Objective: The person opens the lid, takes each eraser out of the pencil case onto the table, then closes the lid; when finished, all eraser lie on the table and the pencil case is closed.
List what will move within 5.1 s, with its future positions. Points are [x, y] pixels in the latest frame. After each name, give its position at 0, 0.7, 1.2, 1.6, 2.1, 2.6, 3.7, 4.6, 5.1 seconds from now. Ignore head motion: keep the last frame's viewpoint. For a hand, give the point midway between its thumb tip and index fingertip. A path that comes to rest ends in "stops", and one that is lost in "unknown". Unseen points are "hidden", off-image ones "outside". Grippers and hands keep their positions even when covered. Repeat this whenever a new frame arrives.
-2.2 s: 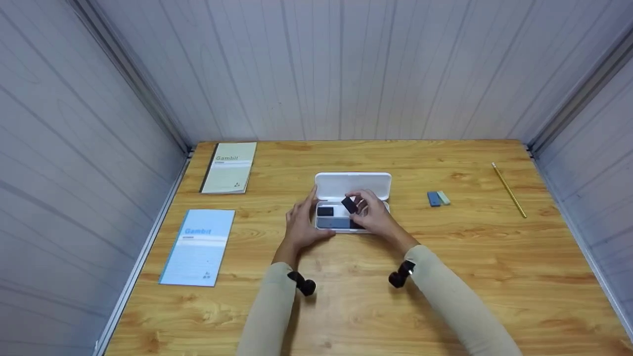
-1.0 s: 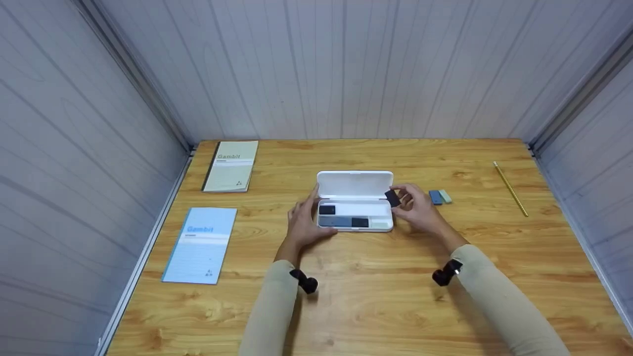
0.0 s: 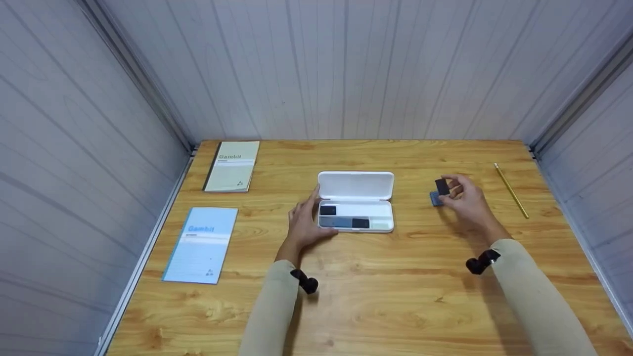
black eraser: [442, 187] [457, 188] [458, 193] stops
right hand: [438, 185] [451, 187] [453, 191] [454, 192] [453, 193] [445, 199] [396, 203] [355, 201] [332, 204]

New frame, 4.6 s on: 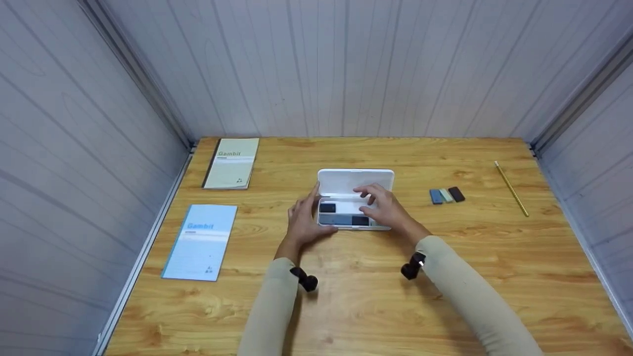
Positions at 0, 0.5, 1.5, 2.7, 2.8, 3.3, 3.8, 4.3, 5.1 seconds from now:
black eraser: [327, 208] [327, 208] [327, 208] [339, 193] [340, 193] [345, 195] [361, 198] [383, 198] [417, 192]
right hand: [354, 198] [331, 202] [322, 206] [335, 194] [336, 193] [340, 195] [356, 198] [379, 197] [412, 190]

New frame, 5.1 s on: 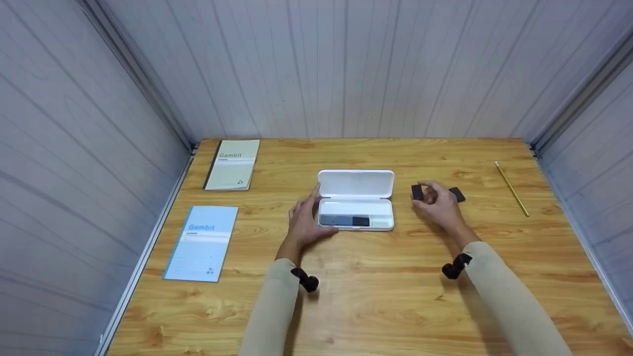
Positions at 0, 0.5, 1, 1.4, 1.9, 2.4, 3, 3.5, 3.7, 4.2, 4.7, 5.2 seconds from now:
right hand: [412, 190] [417, 191] [417, 192] [410, 198] [391, 210] [375, 219] [371, 223] [370, 224] [370, 224] [375, 226] [380, 220] [385, 213]

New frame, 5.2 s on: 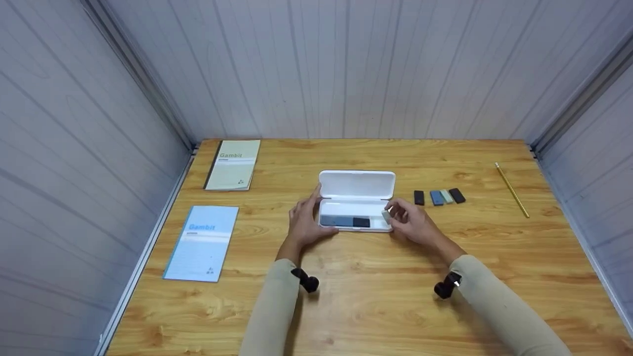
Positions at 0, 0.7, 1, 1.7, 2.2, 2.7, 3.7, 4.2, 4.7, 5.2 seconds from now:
pale green eraser: [387, 217] [399, 212] [411, 211] [443, 208] [460, 206] [462, 210] stops
right hand: [385, 214] [396, 208] [408, 206] [440, 202] [458, 200] [459, 205] [462, 202] [447, 203] [423, 209] [395, 212]

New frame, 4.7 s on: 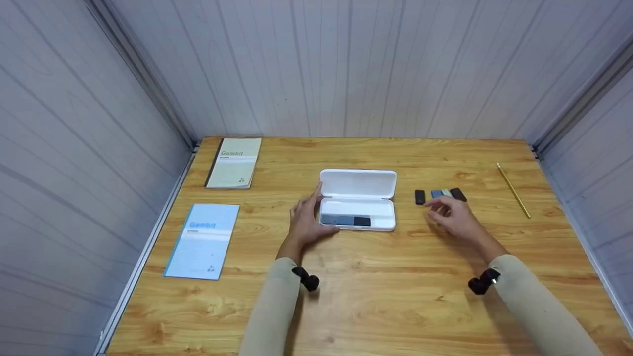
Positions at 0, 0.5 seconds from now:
right hand: [424, 208] [396, 211]

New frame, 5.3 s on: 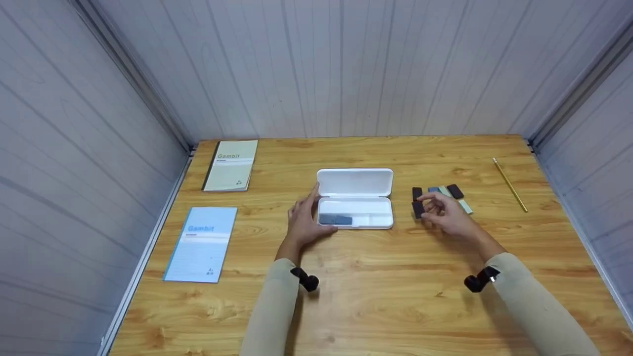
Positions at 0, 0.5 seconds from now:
black eraser: [418, 209] [443, 207]
right hand: [417, 206] [441, 204]

